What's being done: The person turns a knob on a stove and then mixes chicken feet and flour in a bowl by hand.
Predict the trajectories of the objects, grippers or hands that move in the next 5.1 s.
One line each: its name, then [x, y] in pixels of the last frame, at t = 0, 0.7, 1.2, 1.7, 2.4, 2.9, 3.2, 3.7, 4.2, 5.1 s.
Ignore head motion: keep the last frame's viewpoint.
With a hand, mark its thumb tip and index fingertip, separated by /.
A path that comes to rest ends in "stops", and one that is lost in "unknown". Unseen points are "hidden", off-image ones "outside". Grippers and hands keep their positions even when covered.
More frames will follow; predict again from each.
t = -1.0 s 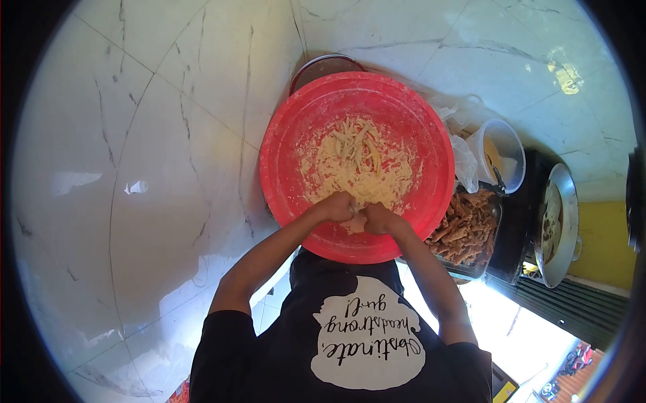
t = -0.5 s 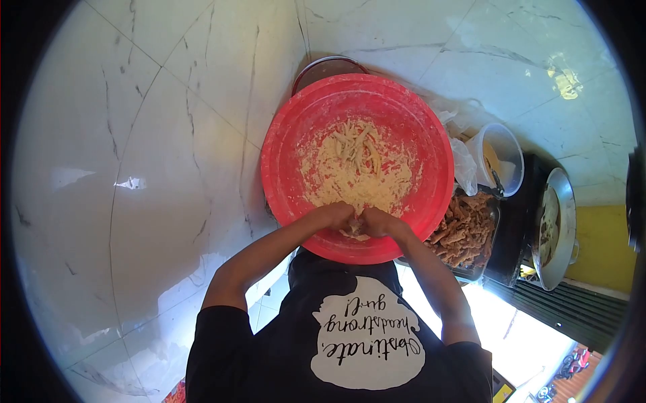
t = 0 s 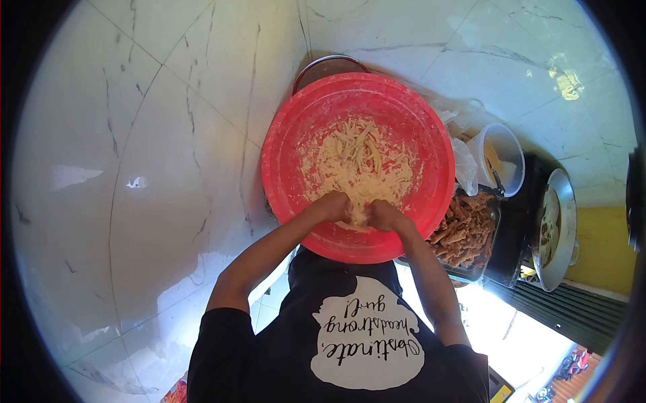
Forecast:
left hand: [348, 225]/[348, 215] [349, 232]/[357, 217] [351, 236]/[351, 229] [338, 220]/[338, 212] [352, 230]/[350, 224] [358, 225]/[353, 218] [345, 205]/[337, 198] [349, 217]/[356, 208] [351, 232]/[351, 224] [349, 221]/[354, 211]
right hand: [368, 223]/[367, 218] [368, 221]/[365, 216] [364, 235]/[364, 224] [372, 212]/[370, 202] [364, 237]/[364, 223] [364, 227]/[365, 219] [375, 213]/[376, 201] [364, 233]/[357, 222] [361, 229]/[361, 227] [366, 219]/[363, 215]

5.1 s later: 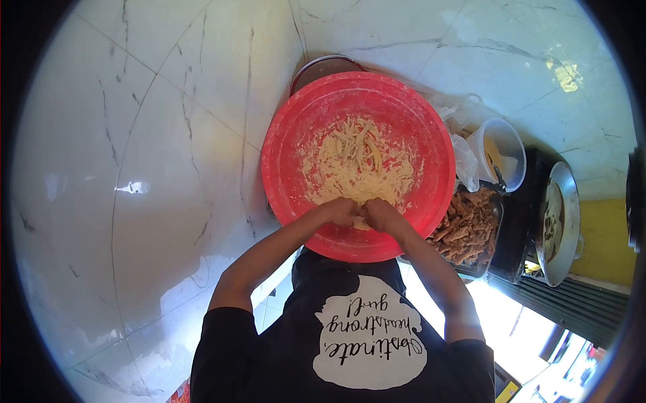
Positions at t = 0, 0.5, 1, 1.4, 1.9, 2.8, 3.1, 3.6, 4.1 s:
bunch of flour-coated chicken feet: [360, 216] [363, 219] [359, 209] [362, 217] [360, 220] [362, 181] [363, 172] [364, 159] [365, 167]
left hand: [350, 220]/[355, 210] [356, 230]/[354, 221] [351, 221]/[350, 211] [353, 227]/[360, 224] [354, 228]/[353, 221] [357, 193]/[357, 184] [340, 165]/[340, 163] [340, 152]/[352, 156] [334, 150]/[348, 156]
right hand: [367, 218]/[364, 214] [371, 232]/[368, 219] [372, 220]/[367, 209] [372, 225]/[366, 214] [368, 233]/[362, 222] [377, 177]/[373, 174] [392, 166]/[392, 164] [380, 158]/[377, 155] [382, 163]/[382, 160]

